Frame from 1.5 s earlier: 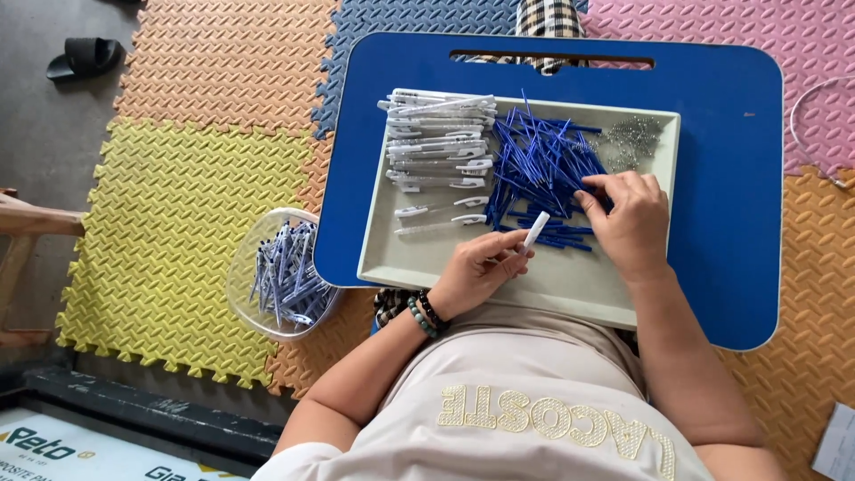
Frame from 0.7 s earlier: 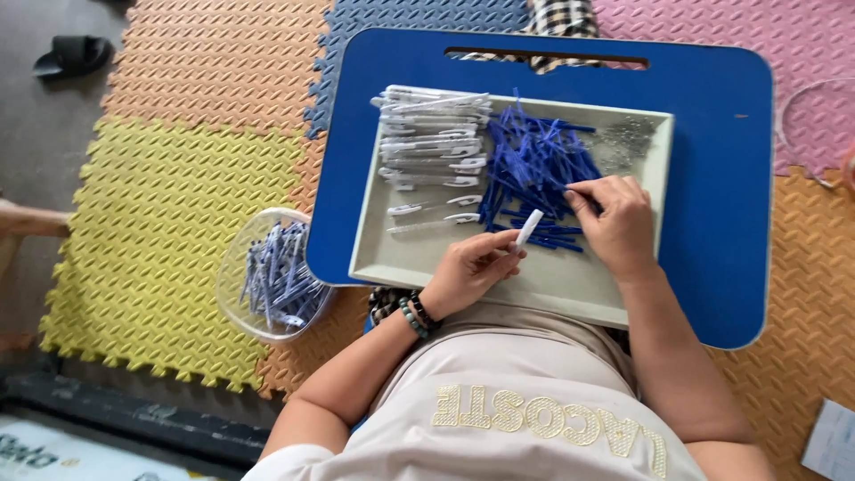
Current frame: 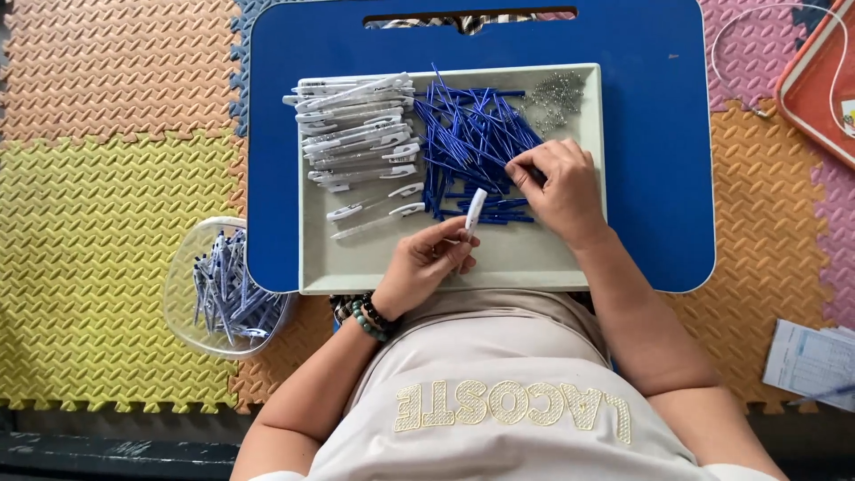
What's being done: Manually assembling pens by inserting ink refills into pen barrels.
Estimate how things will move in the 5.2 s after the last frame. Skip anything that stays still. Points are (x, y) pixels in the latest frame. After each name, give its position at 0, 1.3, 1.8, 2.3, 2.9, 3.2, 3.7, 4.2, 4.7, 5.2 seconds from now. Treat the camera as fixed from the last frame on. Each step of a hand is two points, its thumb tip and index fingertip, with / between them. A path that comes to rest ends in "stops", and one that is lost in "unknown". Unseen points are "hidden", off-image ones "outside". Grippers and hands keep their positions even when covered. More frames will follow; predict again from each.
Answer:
white and clear pen barrel: (472, 220) (464, 216) (470, 221) (447, 213) (457, 216) stops
thin blue ink refill: hidden (509, 131) (482, 188) hidden hidden hidden hidden hidden hidden hidden
short blue pen tube: hidden hidden hidden hidden (517, 182) (476, 169) (490, 173) (495, 172) (488, 170) (483, 173)
left hand: (469, 247)/(472, 217) (458, 243)/(461, 213) (465, 240)/(468, 212) (452, 232)/(447, 206) (459, 237)/(457, 205) (460, 241)/(461, 207) (462, 245)/(469, 213) (461, 246)/(468, 214) (456, 242)/(465, 213) (454, 239)/(463, 212)
right hand: (510, 167)/(514, 169) (510, 125)/(524, 94) (482, 182)/(482, 180) (511, 213)/(514, 206) (520, 184)/(526, 178) (491, 146)/(490, 145) (500, 150)/(502, 150) (502, 151)/(503, 139) (494, 151)/(493, 141) (485, 156)/(484, 150)

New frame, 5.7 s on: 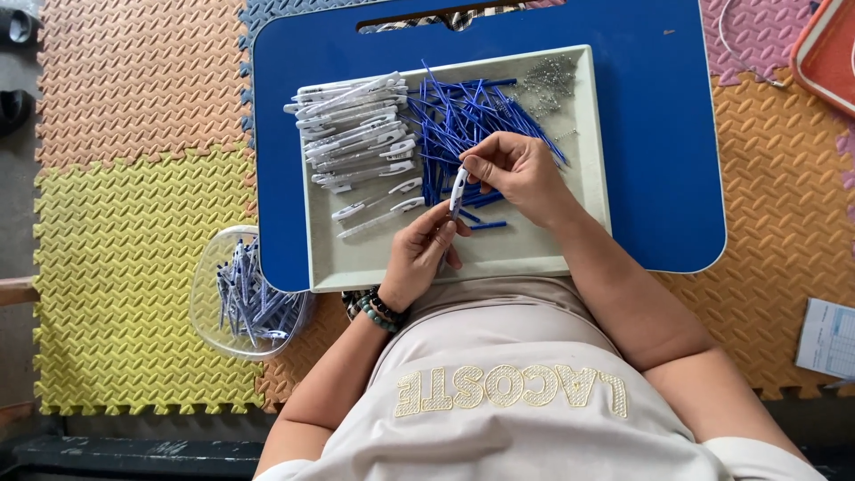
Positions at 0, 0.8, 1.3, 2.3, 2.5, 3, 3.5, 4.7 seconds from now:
white and clear pen barrel: (454, 203) (453, 198) (452, 201) (426, 202) (433, 203) (443, 202) (442, 200) (455, 200)
left hand: (449, 226)/(457, 198) (446, 221)/(454, 199) (450, 224)/(453, 195) (423, 209)/(431, 195) (428, 211)/(439, 198) (440, 215)/(445, 195) (436, 213)/(443, 195) (450, 211)/(459, 187)
right hand: (465, 161)/(464, 159) (467, 156)/(465, 153) (456, 168)/(459, 167) (475, 157)/(476, 151) (476, 157)/(474, 150) (468, 152)/(468, 146) (438, 202)/(441, 176) (450, 187)/(443, 165)

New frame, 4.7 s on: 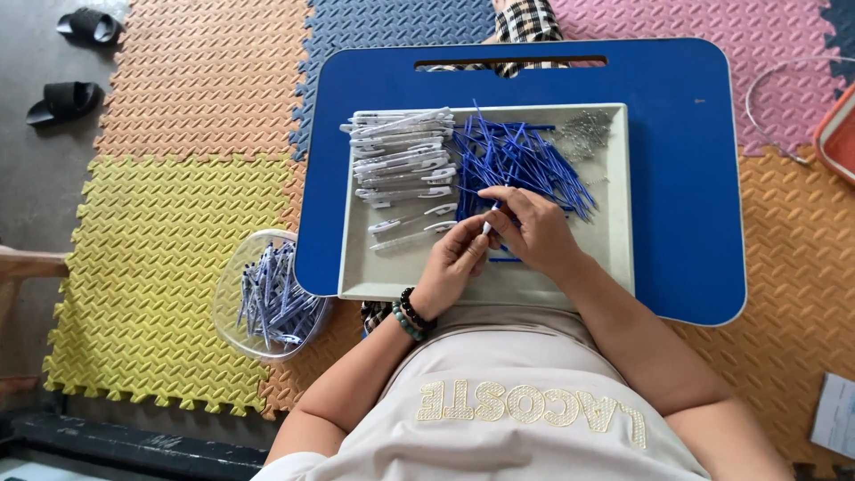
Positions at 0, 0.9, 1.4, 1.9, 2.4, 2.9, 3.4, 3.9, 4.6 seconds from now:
white and clear pen barrel: (488, 226) (457, 217) (188, 245) hidden hidden hidden hidden hidden hidden
white and clear pen barrel: (412, 237) (412, 237) (412, 237) (420, 231) (464, 215) (501, 215) (500, 221) (489, 215) (489, 210)
left hand: (482, 236)/(492, 215) (452, 242)/(452, 213) (194, 239)/(178, 229) (427, 236)/(432, 224) (460, 217)/(469, 201) (504, 228)/(508, 198) (505, 234)/(510, 203) (489, 217)/(494, 189) (486, 212)/(488, 183)
right hand: (486, 212)/(481, 192) (586, 179)/(594, 181) (587, 178)/(593, 180) (584, 179)/(589, 179) (585, 175)/(588, 178) (531, 154)/(531, 153) (520, 169)/(518, 168) stops

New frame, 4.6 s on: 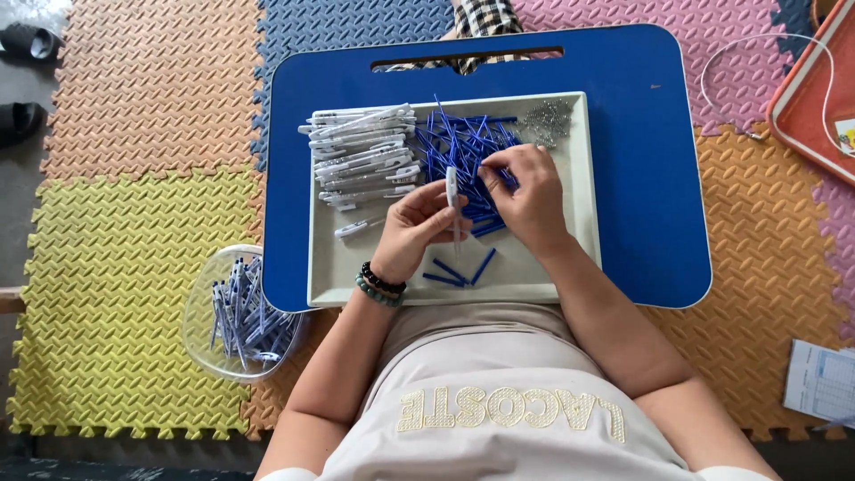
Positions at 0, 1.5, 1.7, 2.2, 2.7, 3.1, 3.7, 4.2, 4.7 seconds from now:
white and clear pen barrel: (454, 210) (464, 238) (459, 232) (423, 231) (454, 224) (451, 218) (467, 235) stops
thin blue ink refill: hidden (483, 168) (466, 185) hidden hidden hidden hidden hidden hidden
left hand: (453, 211)/(453, 182) (467, 236)/(471, 192) (459, 230)/(460, 187) (421, 232)/(416, 175) (455, 224)/(445, 166) (451, 213)/(443, 166) (471, 234)/(471, 191) (471, 237)/(473, 195) (469, 233)/(472, 200)
right hand: (482, 168)/(485, 168) (483, 165)/(488, 141) (476, 174)/(465, 182) (429, 278)/(446, 257) (453, 217)/(464, 208) (475, 173)/(477, 156) (490, 159)/(499, 137) (476, 170)/(493, 147) (481, 164)/(483, 152)

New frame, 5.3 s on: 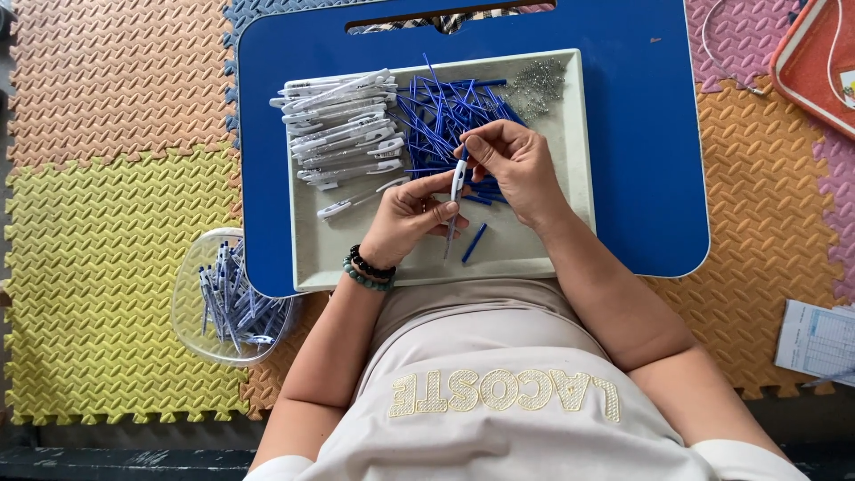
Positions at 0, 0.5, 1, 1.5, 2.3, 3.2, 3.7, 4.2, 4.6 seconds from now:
white and clear pen barrel: (453, 207) (462, 192) (458, 194) (457, 195) (447, 200) (439, 191) (443, 193) (445, 192) (439, 190)
short blue pen tube: (465, 152) (479, 137) hidden hidden hidden hidden hidden hidden hidden
left hand: (455, 207)/(457, 173) (459, 210)/(467, 188) (457, 210)/(464, 190) (455, 210)/(464, 193) (450, 201)/(460, 171) (436, 189)/(457, 171) stops
right hand: (466, 135)/(464, 137) (482, 123)/(478, 122) (476, 129)/(470, 134) (476, 132)/(466, 137) (459, 144)/(454, 156) (482, 133)/(463, 135) (458, 145)/(461, 152) (461, 139)/(465, 143) (462, 146)/(466, 153)

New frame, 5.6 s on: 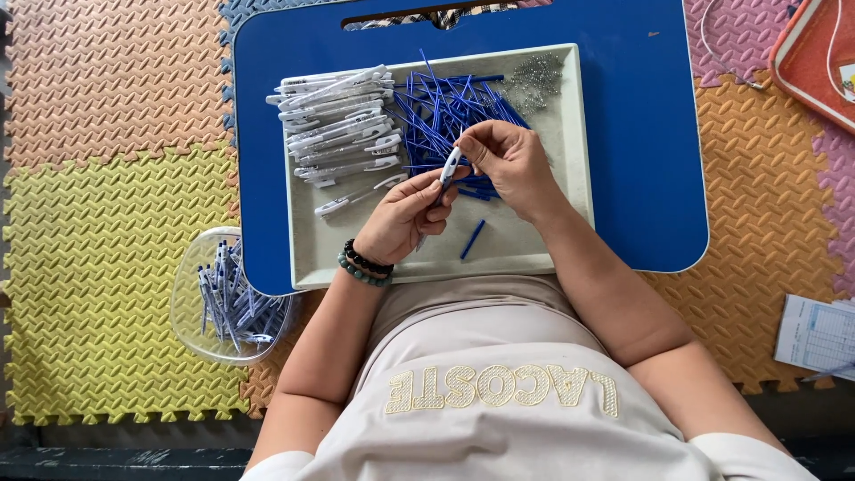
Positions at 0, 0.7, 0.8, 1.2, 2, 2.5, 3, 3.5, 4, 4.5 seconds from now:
white and clear pen barrel: (441, 188) (438, 185) (436, 181) (437, 179) (442, 189) (440, 188) (440, 184) (442, 188) (444, 188) (173, 245)
left hand: (439, 184)/(462, 167) (437, 183)/(457, 165) (433, 178)/(453, 160) (433, 179)/(454, 160) (439, 186)/(463, 169) (437, 186)/(459, 167) (436, 180)/(459, 162) (437, 186)/(461, 167) (440, 184)/(462, 166) (185, 258)/(183, 248)
right hand: (459, 138)/(457, 147) (455, 143)/(467, 157) (451, 143)/(452, 144) (471, 128)/(458, 126) (458, 135)/(465, 142) (457, 139)/(464, 141) (464, 136)/(463, 142) (462, 134)/(461, 134) (465, 129)/(468, 137) (571, 89)/(571, 102)

